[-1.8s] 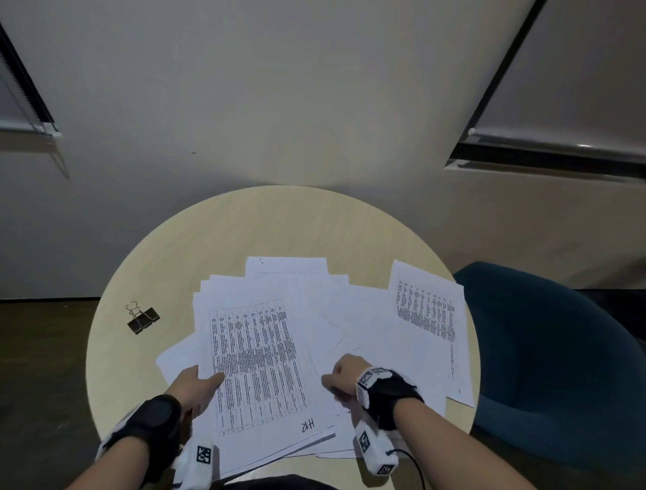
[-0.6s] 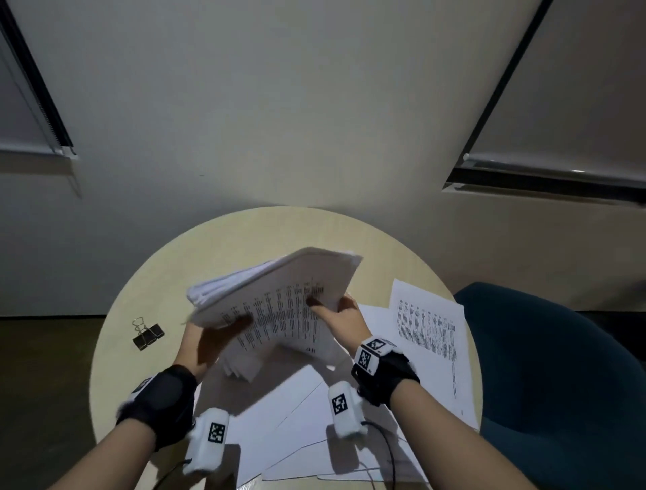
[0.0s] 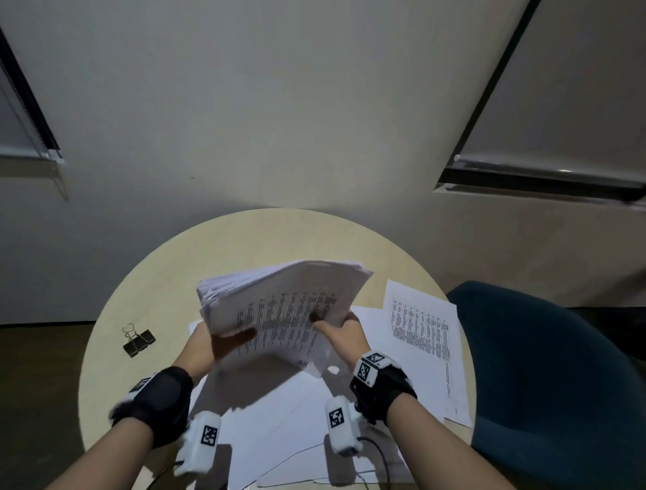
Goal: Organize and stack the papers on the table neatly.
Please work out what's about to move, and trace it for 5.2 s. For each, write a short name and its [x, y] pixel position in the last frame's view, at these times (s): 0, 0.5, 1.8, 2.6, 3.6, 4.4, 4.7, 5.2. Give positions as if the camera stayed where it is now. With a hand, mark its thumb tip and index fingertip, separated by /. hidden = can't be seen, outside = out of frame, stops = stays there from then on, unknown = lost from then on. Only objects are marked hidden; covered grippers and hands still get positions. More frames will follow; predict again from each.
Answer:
thick stack of printed papers: [281, 315] [282, 323] [286, 329] [314, 285] [247, 378] [244, 378] [247, 382] [245, 388]
printed sheets with blank backs: [364, 351] [364, 351] [364, 351] [364, 351] [364, 351] [340, 339] [349, 343] [285, 271]
left hand: [257, 329]/[249, 309] [237, 305]/[256, 306] [236, 330]/[235, 330] [251, 301]/[209, 259] [220, 387]/[202, 402] [220, 388]/[203, 410] [225, 395]/[206, 412] [228, 397]/[208, 400]
right hand: [311, 318]/[319, 313] [343, 276]/[320, 264] [336, 332]/[340, 335] [341, 295]/[348, 306] [372, 353]/[376, 336] [375, 362]/[380, 360] [401, 349]/[404, 349] [325, 350]/[312, 331]

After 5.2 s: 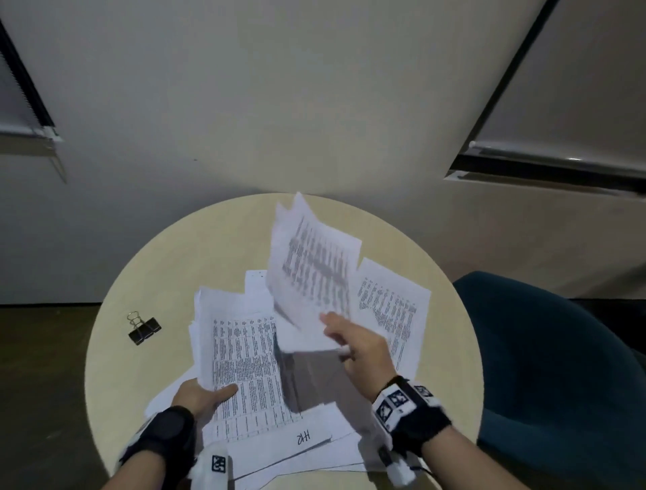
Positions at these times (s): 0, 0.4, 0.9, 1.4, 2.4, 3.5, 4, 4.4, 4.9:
thick stack of printed papers: [252, 379] [221, 376] [220, 376] [224, 381] [255, 383] [259, 379] [220, 366] [219, 377] [225, 381]
printed sheets with blank backs: [313, 275] [287, 348] [288, 351] [309, 375] [259, 376] [258, 374] hidden hidden hidden
printed sheets marked HR: hidden [361, 348] [361, 348] [361, 348] [338, 354] [318, 247] [298, 394] [292, 391] [302, 378]
left hand: [235, 388]/[215, 391] [229, 369]/[193, 387] [239, 392]/[204, 395] [236, 377]/[208, 398] [230, 389]/[215, 396] [225, 384]/[219, 399] [232, 377]/[225, 393] [215, 424]/[212, 411] [219, 421]/[216, 416]
right hand: [337, 344]/[323, 325] [279, 459]/[275, 428] [321, 368]/[343, 354] [352, 401]/[355, 399] [346, 358]/[367, 351] [373, 294]/[369, 290] [311, 475]/[304, 449] [325, 389]/[356, 366] [350, 364]/[358, 372]

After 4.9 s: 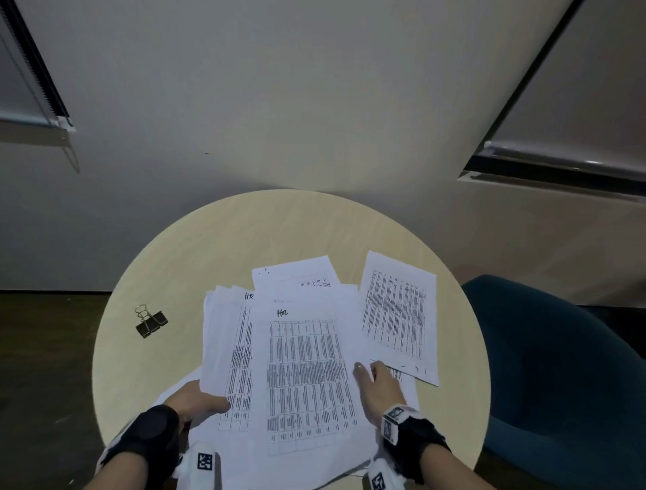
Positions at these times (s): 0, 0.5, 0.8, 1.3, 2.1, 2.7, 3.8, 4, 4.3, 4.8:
thick stack of printed papers: [230, 376] [274, 373] [269, 364] [286, 275] [307, 315] [295, 311] [294, 330] [294, 318] [293, 332] [284, 280]
printed sheets marked HR: [308, 379] [284, 363] [271, 359] hidden hidden hidden hidden hidden hidden hidden
left hand: [223, 416]/[220, 410] [237, 362]/[209, 380] [244, 365]/[233, 377] [266, 307]/[258, 290] [279, 294]/[273, 300] [224, 307]/[210, 284] [231, 340]/[227, 327] [240, 322]/[236, 322] [246, 354]/[242, 342] [230, 298]/[236, 298]
right hand: [355, 365]/[363, 374] [326, 373]/[334, 378] [302, 383]/[327, 355] [327, 278]/[333, 267] [360, 277]/[350, 283] [380, 314]/[377, 306] [351, 326]/[364, 311] [354, 318]/[358, 309] [336, 360]/[350, 341] [378, 300]/[374, 299]

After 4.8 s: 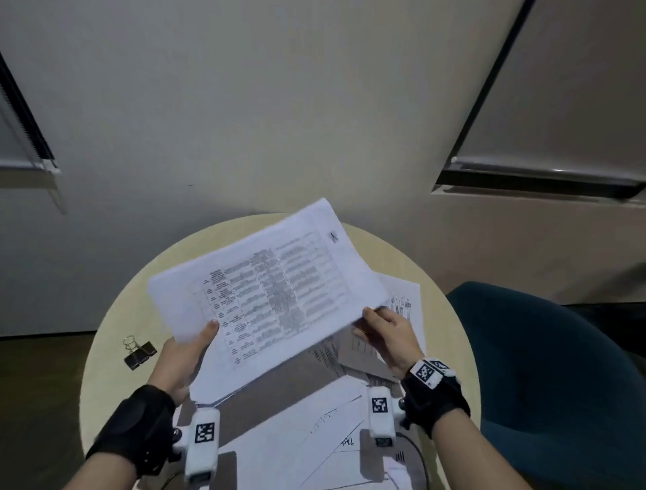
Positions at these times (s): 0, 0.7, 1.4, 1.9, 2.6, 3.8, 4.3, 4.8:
thick stack of printed papers: [268, 298] [281, 314] [282, 340] [233, 388] [227, 460] [227, 400] [222, 403] [227, 410]
sheet with printed table: [394, 313] [394, 313] [394, 313] [382, 314] [220, 349] [222, 385] [220, 390] [218, 399]
printed sheet marked Task List: [283, 439] [283, 439] [283, 439] [283, 439] [283, 439] [270, 312] [303, 358] [246, 287]
left hand: [217, 320]/[223, 320] [256, 316]/[242, 291] [258, 357]/[236, 373] [203, 407]/[190, 432] [207, 381]/[189, 407] [204, 396]/[176, 419] [189, 391]/[173, 417] [191, 390]/[181, 420]
right hand: [358, 309]/[356, 310] [308, 313]/[326, 329] [325, 337]/[332, 346] [361, 366]/[369, 345] [224, 433]/[207, 433] [327, 311]/[313, 295] [363, 372]/[351, 322] [298, 299]/[319, 243]

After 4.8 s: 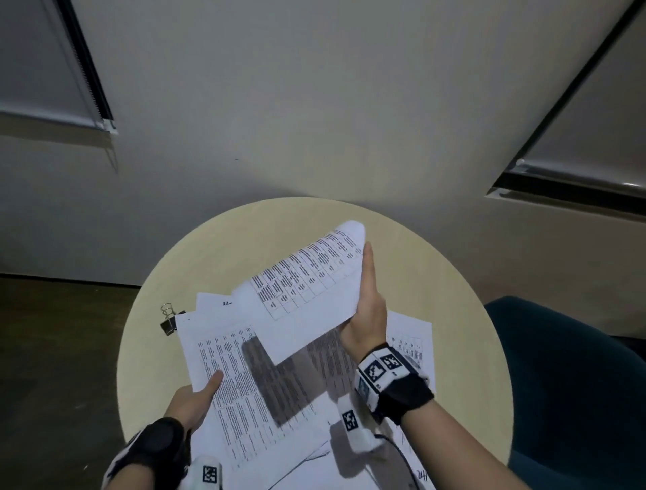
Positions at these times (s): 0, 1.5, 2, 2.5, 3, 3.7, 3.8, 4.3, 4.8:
thick stack of printed papers: [252, 392] [258, 395] [261, 390] [245, 391] [227, 375] [224, 368] [222, 367] [270, 383] [292, 317]
printed sheet marked Task List: [301, 288] [258, 386] [259, 383] [246, 386] [218, 354] [221, 358] [220, 357] hidden hidden
loose bunch of task list sheets: [328, 364] [349, 335] [434, 269] [364, 293] [301, 359] [317, 346] [311, 347] [277, 373] [293, 319]
left hand: [221, 367]/[209, 395] [236, 395]/[216, 406] [232, 383]/[217, 410] [234, 386]/[215, 397] [236, 380]/[223, 399] [237, 392]/[219, 410] [235, 380]/[218, 399] [239, 373]/[234, 375] [248, 327]/[242, 333]
right hand: [339, 297]/[371, 242] [383, 348]/[389, 350] [455, 303]/[453, 308] [398, 313]/[403, 320] [332, 372]/[342, 374] [356, 375]/[366, 380] [353, 374]/[358, 379] [321, 376]/[331, 383] [324, 306]/[333, 301]

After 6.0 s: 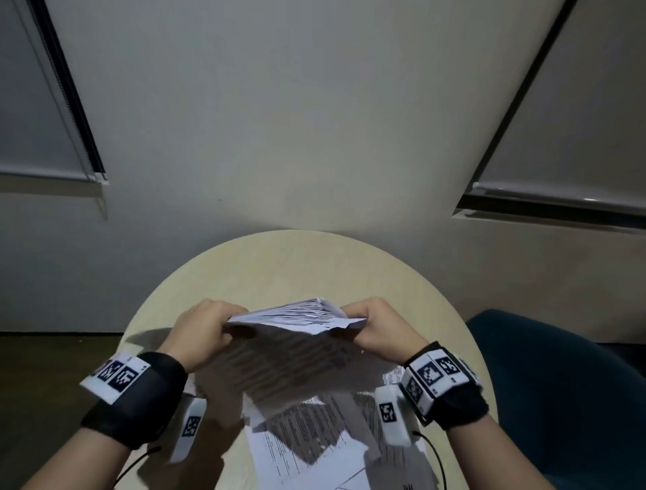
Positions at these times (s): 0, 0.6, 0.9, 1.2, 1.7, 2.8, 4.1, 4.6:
thick stack of printed papers: [295, 349] [292, 358] [289, 339] [290, 386] [289, 384] [281, 372] [299, 335] [294, 334]
left hand: [234, 331]/[244, 334] [219, 346]/[198, 344] [210, 341]/[209, 330] [215, 379]/[214, 383] [228, 386]/[219, 367] [228, 382]/[224, 361] [279, 330]/[266, 313] [270, 339]/[256, 352]
right hand: [331, 330]/[343, 339] [376, 335]/[363, 331] [392, 332]/[383, 332] [366, 376]/[368, 366] [352, 387]/[355, 364] [348, 358]/[358, 335] [320, 334]/[333, 353] [316, 345]/[331, 360]

